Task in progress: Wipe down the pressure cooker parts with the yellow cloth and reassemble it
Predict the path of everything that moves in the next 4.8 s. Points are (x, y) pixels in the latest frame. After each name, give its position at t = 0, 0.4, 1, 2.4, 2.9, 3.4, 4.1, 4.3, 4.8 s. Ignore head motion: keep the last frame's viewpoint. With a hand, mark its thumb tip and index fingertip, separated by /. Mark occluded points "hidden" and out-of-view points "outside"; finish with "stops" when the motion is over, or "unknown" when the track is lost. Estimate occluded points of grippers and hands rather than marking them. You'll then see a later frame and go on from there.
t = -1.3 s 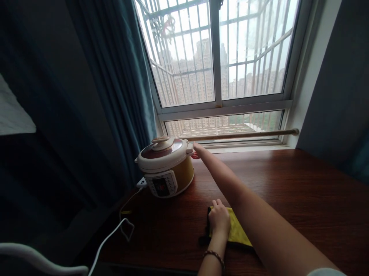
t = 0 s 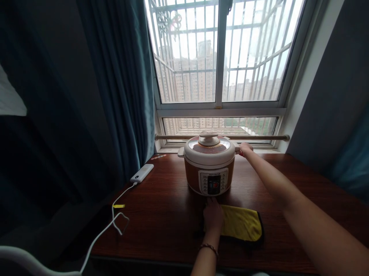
yellow cloth: (238, 224) (239, 223) (233, 222) (238, 210) (258, 143) (247, 148) (250, 143) (252, 144) (253, 141)
left hand: (216, 205)/(215, 201) (215, 205)/(215, 201) (216, 204)/(215, 201) (230, 133)/(217, 134) (229, 134)/(218, 133) (229, 134)/(218, 133) (229, 134)/(218, 132) (229, 134)/(218, 133) (226, 135)/(221, 132)

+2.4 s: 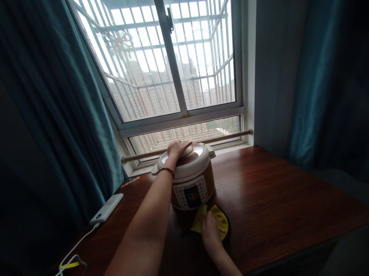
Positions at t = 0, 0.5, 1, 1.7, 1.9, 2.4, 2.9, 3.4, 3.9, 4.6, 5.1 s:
yellow cloth: (212, 220) (219, 146) (213, 152) (215, 147) (216, 148) (219, 144) (225, 153) (213, 148) (213, 148) (218, 151) (222, 146)
pressure cooker base: (193, 189) (193, 189) (193, 189) (193, 189) (193, 189) (193, 189) (193, 189) (193, 189) (193, 189) (194, 189) (202, 186)
pressure cooker lid: (186, 159) (185, 161) (185, 161) (184, 160) (185, 160) (186, 159) (184, 159) (185, 160) (185, 160) (189, 159) (196, 157)
left hand: (191, 142)/(182, 145) (191, 143)/(182, 144) (191, 143)/(182, 144) (191, 143)/(182, 143) (191, 144)/(183, 144) (188, 145)/(185, 143) (188, 146)/(186, 145) (189, 145)/(186, 144) (189, 144)/(185, 145) (194, 144)/(192, 144) (202, 141)/(196, 142)
right hand: (207, 217)/(203, 218) (218, 147)/(218, 148) (204, 140)/(205, 141) (209, 142)/(207, 146) (213, 142)/(209, 146) (225, 137)/(225, 138) (225, 142)/(222, 144) (211, 143)/(209, 145) (212, 143)/(210, 144) (217, 148)/(217, 146) (219, 140)/(219, 141)

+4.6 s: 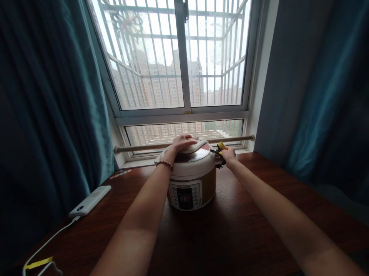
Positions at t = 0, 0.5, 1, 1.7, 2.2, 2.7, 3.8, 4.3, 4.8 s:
yellow cloth: (220, 153) (224, 148) (227, 147) (224, 158) (223, 149) (222, 140) outside (115, 275) (116, 267)
pressure cooker base: (190, 190) (199, 188) (198, 188) (196, 182) stops
pressure cooker lid: (189, 157) (196, 156) (195, 153) (194, 155) (192, 151) (193, 137) (107, 264) (123, 244) (116, 241)
left hand: (197, 142)/(193, 142) (205, 140)/(198, 141) (201, 137)/(196, 135) (201, 137)/(196, 135) (195, 129)/(190, 132) (207, 120)/(199, 114) unknown
right hand: (219, 149)/(219, 147) (222, 141)/(222, 143) (225, 141)/(225, 143) (215, 142)/(215, 145) unknown

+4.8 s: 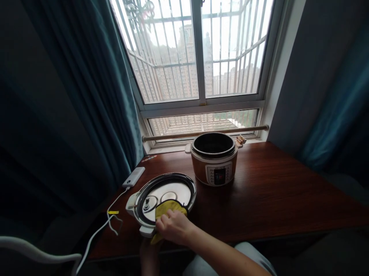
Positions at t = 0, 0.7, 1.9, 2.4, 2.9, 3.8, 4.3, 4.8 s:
yellow cloth: (167, 215) (161, 224) (265, 215) (255, 210) (246, 205) (242, 140) (242, 140) (238, 137)
pressure cooker lid: (164, 201) (159, 207) (161, 199) stops
left hand: (154, 223)/(154, 221) (141, 241)/(145, 236) (140, 230)/(153, 225) (152, 231)/(162, 228) (163, 230)/(174, 229) (194, 151)/(192, 156) (198, 144)/(197, 144) (196, 135)/(195, 135)
right hand: (160, 228)/(161, 225) (156, 241)/(157, 230) (286, 213)/(275, 207) unknown

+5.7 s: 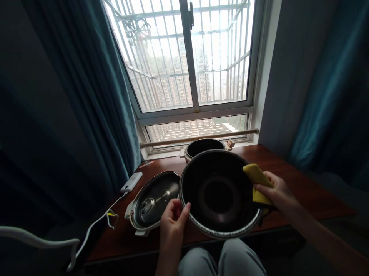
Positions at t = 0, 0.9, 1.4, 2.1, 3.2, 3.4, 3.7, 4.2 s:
yellow cloth: (258, 185) (240, 203) (250, 189) (206, 161) (254, 168) (265, 199) (236, 192) (241, 187)
pressure cooker base: (206, 150) (206, 150) (206, 150) (206, 157) stops
black inner pot: (220, 193) (212, 209) (212, 210) (211, 210) (212, 209) (211, 210) (212, 205) (217, 195)
left hand: (190, 203)/(184, 208) (191, 217)/(184, 225) (190, 218)/(184, 226) (189, 218)/(184, 226) (191, 217)/(186, 225) (191, 219)/(185, 225) (195, 208)/(187, 215) (201, 197)/(194, 203)
right hand: (254, 186)/(256, 182) (238, 203)/(240, 201) (247, 177)/(247, 183) (202, 169)/(203, 157) (272, 165)/(260, 161) (276, 197)/(262, 195) (233, 189)/(233, 190) (238, 184)/(238, 184)

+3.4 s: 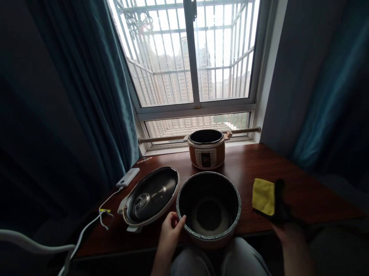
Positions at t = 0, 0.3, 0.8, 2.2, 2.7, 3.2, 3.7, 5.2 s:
yellow cloth: (268, 198) (236, 190) (241, 185) (242, 186) (240, 196) (200, 219) (217, 221) (215, 213)
black inner pot: (209, 208) (210, 201) (215, 192) (212, 196) stops
left hand: (187, 216)/(180, 223) (191, 204)/(183, 212) (198, 193)/(190, 200) (193, 199)/(189, 204) (193, 200)/(189, 204) (193, 203)/(189, 205) (192, 199)/(188, 205) (193, 200)/(188, 205)
right hand: (280, 195)/(264, 193) (233, 186)/(233, 188) (238, 181)/(238, 181) (239, 182)/(240, 185) (240, 191)/(239, 194) (196, 214)/(199, 220) (210, 217)/(218, 225) (217, 226)/(215, 223)

